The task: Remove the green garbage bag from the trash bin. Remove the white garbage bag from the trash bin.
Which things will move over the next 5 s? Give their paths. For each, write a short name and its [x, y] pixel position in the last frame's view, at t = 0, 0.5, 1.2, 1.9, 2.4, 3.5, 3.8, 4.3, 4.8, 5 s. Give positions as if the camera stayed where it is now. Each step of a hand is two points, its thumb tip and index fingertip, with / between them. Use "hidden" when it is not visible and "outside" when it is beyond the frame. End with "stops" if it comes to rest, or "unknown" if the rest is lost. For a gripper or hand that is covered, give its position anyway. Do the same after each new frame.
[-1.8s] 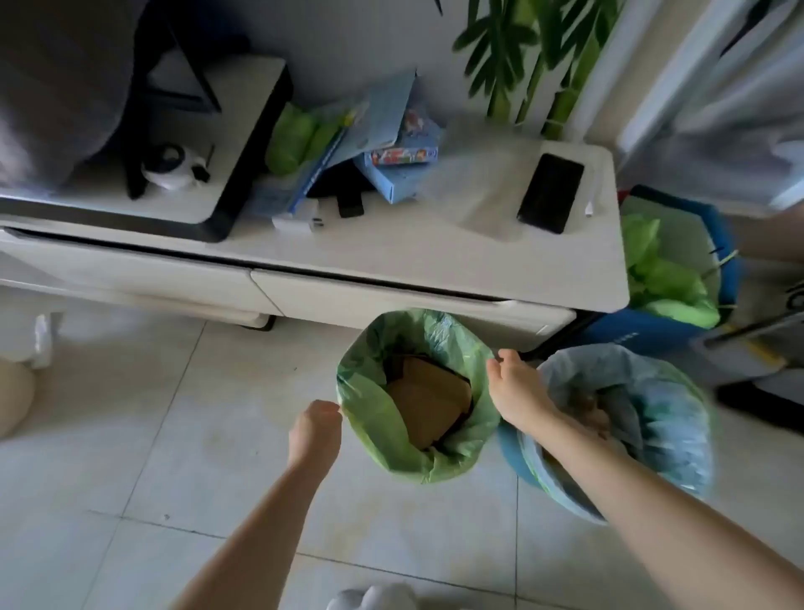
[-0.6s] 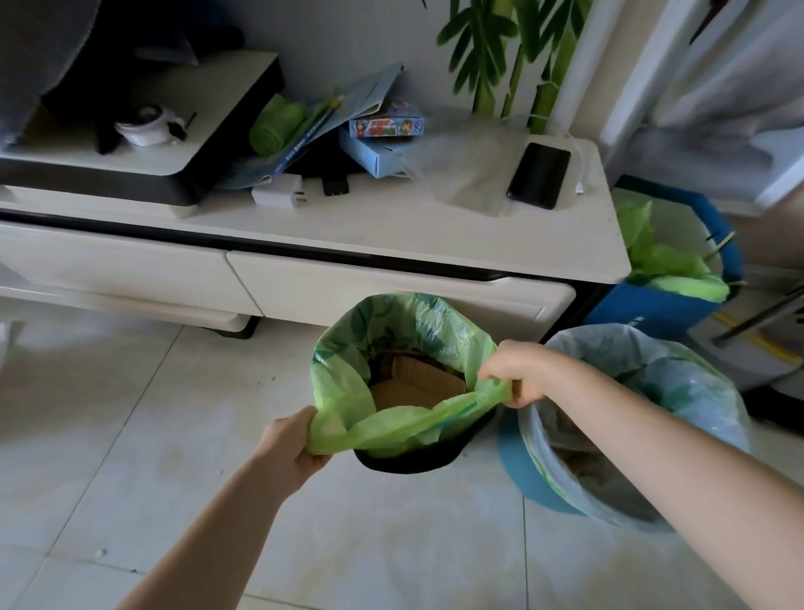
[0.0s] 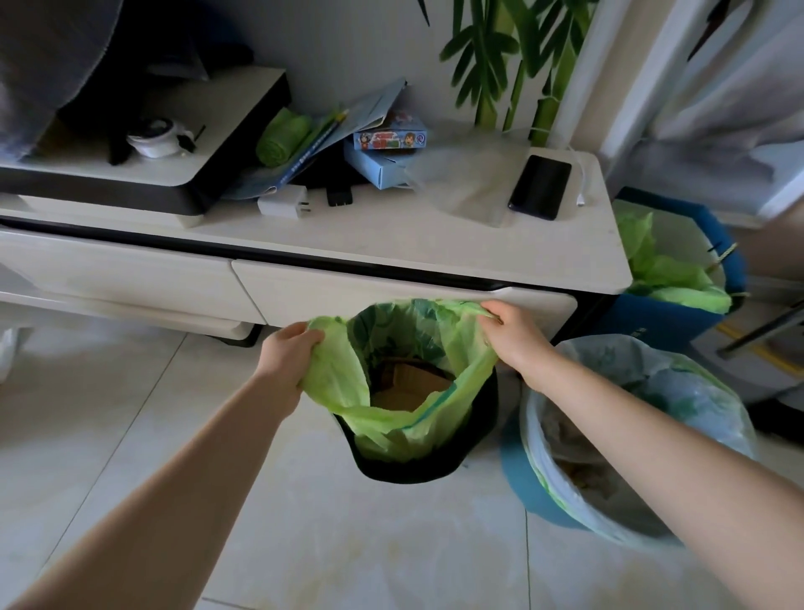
green garbage bag with blue drawstring: [402, 379] [396, 393] [411, 284] hidden outside outside stops
left hand: [321, 336]/[327, 328] [239, 402]/[255, 386] [133, 132]/[154, 111] unknown
right hand: [485, 312]/[471, 308] [521, 350]/[532, 370] [689, 120]/[647, 114] unknown

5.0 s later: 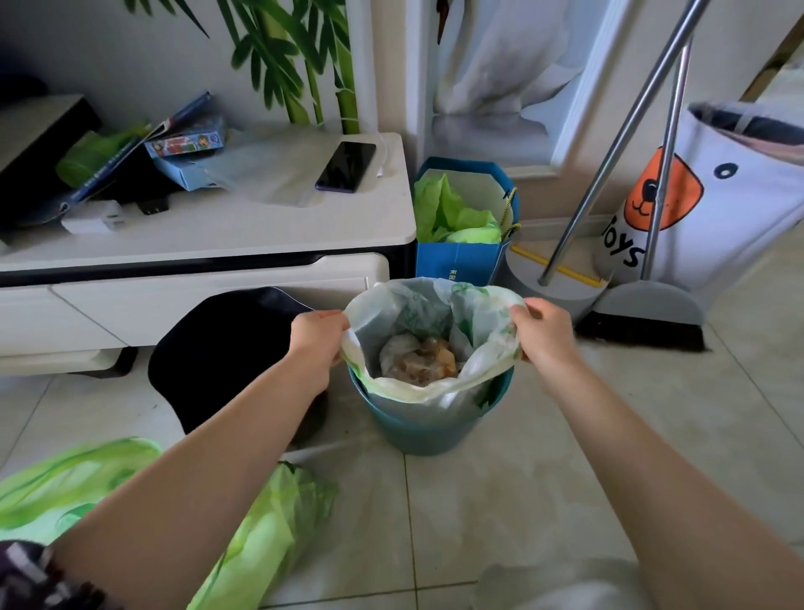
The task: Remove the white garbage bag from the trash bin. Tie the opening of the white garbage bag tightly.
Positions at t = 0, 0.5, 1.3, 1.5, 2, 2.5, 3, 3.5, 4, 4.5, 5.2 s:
white garbage bag with green drawstring: [431, 347] [450, 357] [439, 331] [440, 312] [475, 262] [506, 569] outside [433, 556] [428, 539] [429, 570] [420, 594]
left hand: [345, 329]/[355, 319] [322, 361]/[324, 354] [315, 275]/[309, 272] [294, 224]/[304, 216] outside unknown
right hand: [518, 305]/[512, 303] [602, 355]/[590, 349] [568, 279]/[563, 258] [605, 228]/[583, 203] outside outside [617, 467]/[603, 501] [589, 476]/[587, 440] [575, 485]/[572, 447] [508, 452]/[516, 444] [529, 411]/[522, 415]

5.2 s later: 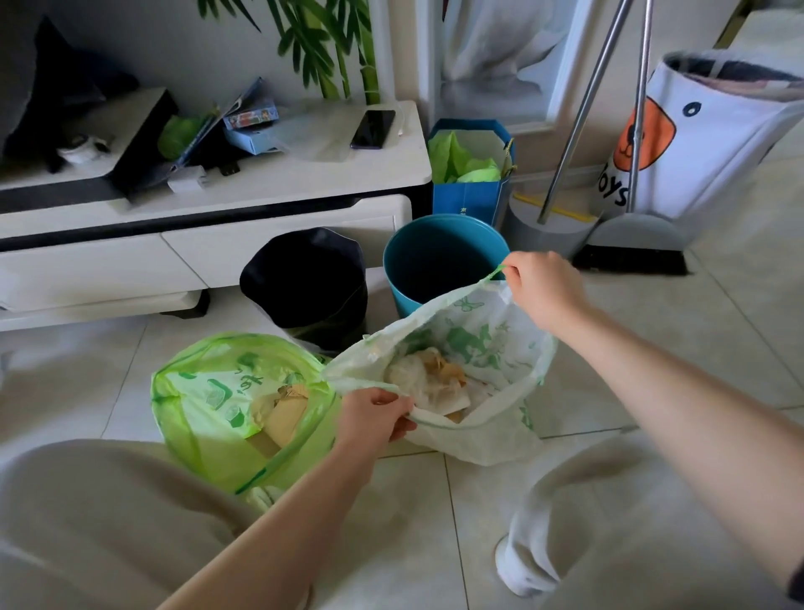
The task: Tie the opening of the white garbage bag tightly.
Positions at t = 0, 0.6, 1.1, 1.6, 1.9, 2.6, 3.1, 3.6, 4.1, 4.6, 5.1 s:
white garbage bag with green drawstring: [446, 371] [463, 383] [458, 390] [462, 389] [470, 403] [484, 405] [503, 408] [494, 413] [449, 434] [411, 446] [404, 459]
left hand: [410, 402]/[409, 406] [382, 380]/[383, 400] [358, 394]/[358, 406] [360, 278]/[372, 285] [402, 237]/[414, 249] [459, 243]/[485, 210] [508, 315]/[485, 299] [458, 322]/[446, 346] [415, 363]/[420, 356] [402, 341]/[405, 352] [432, 385]/[441, 382]
right hand: [513, 263]/[510, 272] [541, 230]/[529, 243] [577, 213]/[560, 225] [552, 189]/[535, 201] [538, 194]/[528, 203] [477, 229]/[472, 239] [464, 228]/[461, 237] [506, 188]/[493, 197] [458, 235]/[454, 237] [482, 227]/[480, 231] [449, 232]/[446, 236]

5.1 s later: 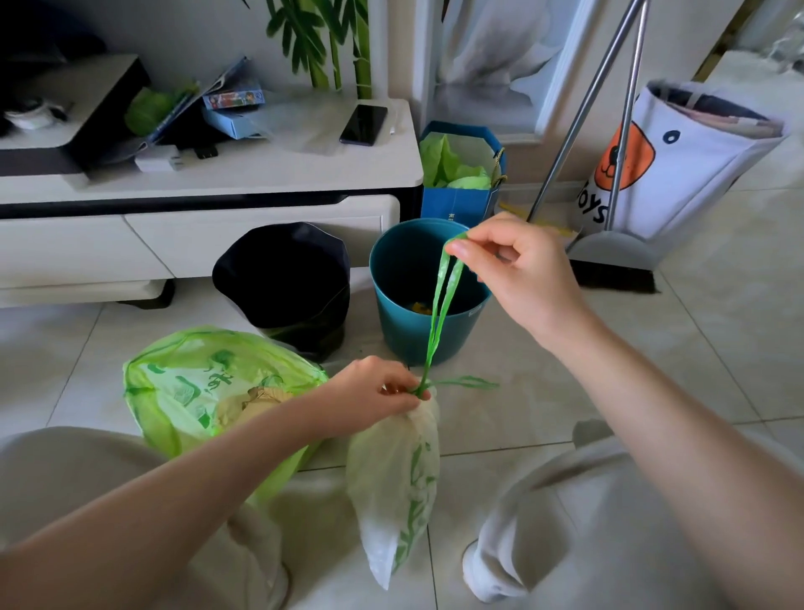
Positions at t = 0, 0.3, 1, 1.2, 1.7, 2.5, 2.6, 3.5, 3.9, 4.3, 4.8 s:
white garbage bag with green drawstring: [394, 480] [393, 485] [387, 469] [389, 468] [386, 471] [383, 479] [383, 479] [383, 477] [383, 469] [384, 472] [400, 455]
left hand: [424, 400]/[432, 396] [425, 399]/[420, 417] [367, 346]/[384, 352] [384, 362]/[397, 362] [384, 369]/[391, 368] [365, 378]/[365, 376] [363, 365]/[362, 372] [384, 382]/[380, 379] [373, 376]/[368, 375] [370, 391]/[371, 395] [335, 359]/[335, 372]
right hand: [455, 244]/[451, 247] [440, 263]/[433, 266] [405, 375]/[408, 399] [413, 347]/[425, 379] [387, 375]/[382, 365] [378, 388]/[378, 385] [380, 381]/[377, 386] [393, 370]/[407, 384] [443, 312]/[464, 334] [453, 305]/[475, 316] [525, 262]/[527, 272]

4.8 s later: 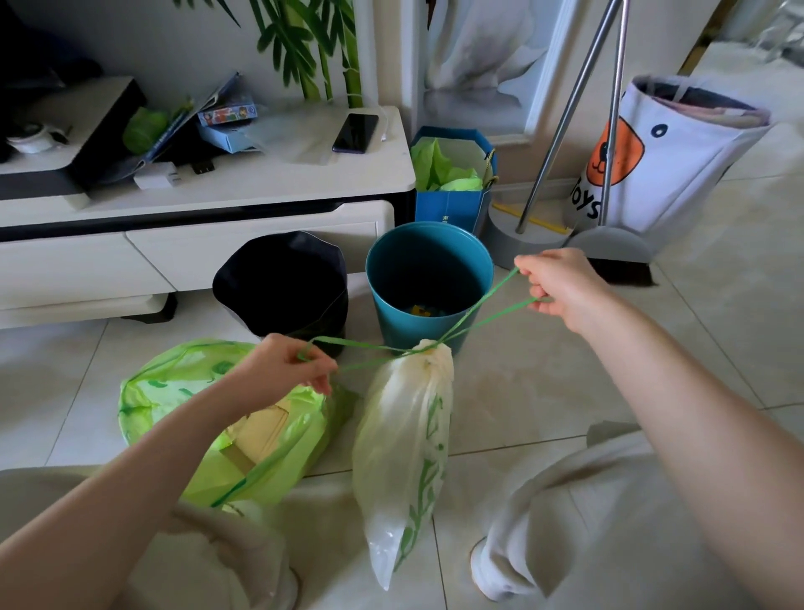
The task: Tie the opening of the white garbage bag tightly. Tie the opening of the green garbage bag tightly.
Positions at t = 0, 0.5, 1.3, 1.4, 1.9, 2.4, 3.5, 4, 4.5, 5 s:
green garbage bag with blue drawstring: [239, 425] [239, 425] [239, 425] [239, 425] [239, 425] [245, 422] [290, 424] [281, 417] [271, 403] [274, 405]
white garbage bag with green drawstring: [403, 455] [470, 424] [467, 437] [464, 436] [443, 428] stops
left hand: [333, 362]/[334, 375] [349, 340]/[357, 348] [278, 372]/[279, 378] [240, 383]/[241, 388] [152, 460]/[119, 470] [225, 495]/[224, 500] [173, 461]/[185, 453] [164, 461]/[160, 445] [154, 429]/[159, 423] [165, 408]/[168, 415]
right hand: [515, 260]/[517, 269] [561, 208]/[565, 226] [484, 285]/[474, 277] [449, 280]/[437, 277] [340, 368]/[337, 375] [293, 393]/[313, 394] [334, 379]/[363, 387] [305, 373]/[332, 362] [282, 339]/[286, 348] [312, 345]/[300, 347]

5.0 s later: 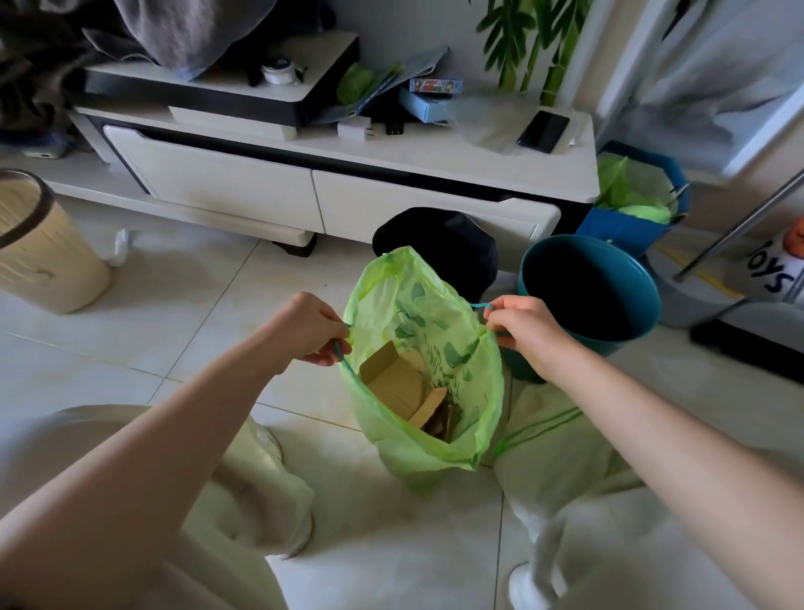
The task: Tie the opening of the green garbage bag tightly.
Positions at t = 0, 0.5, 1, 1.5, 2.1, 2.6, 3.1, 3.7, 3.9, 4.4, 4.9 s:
green garbage bag with blue drawstring: [422, 367] [419, 366] [423, 375] [456, 387] [471, 393] [499, 412] [470, 437] [473, 415] [484, 421] [492, 425] [483, 418]
left hand: [345, 335]/[344, 342] [316, 234]/[322, 241] [381, 221]/[400, 234] [474, 282]/[495, 258] [496, 345]/[494, 282] [534, 358]/[525, 317] [498, 369]/[460, 378] [465, 357]/[468, 355] [495, 366]/[478, 329] [504, 354]/[500, 357] [484, 337]/[489, 338]
right hand: [485, 325]/[477, 324] [534, 229]/[535, 231] [510, 253]/[501, 253] [489, 263]/[486, 268] [513, 254]/[505, 267] [500, 255]/[483, 269] [596, 219]/[596, 228] [565, 227]/[555, 238] [555, 232]/[548, 241] [574, 225]/[568, 235] [641, 211]/[631, 223]

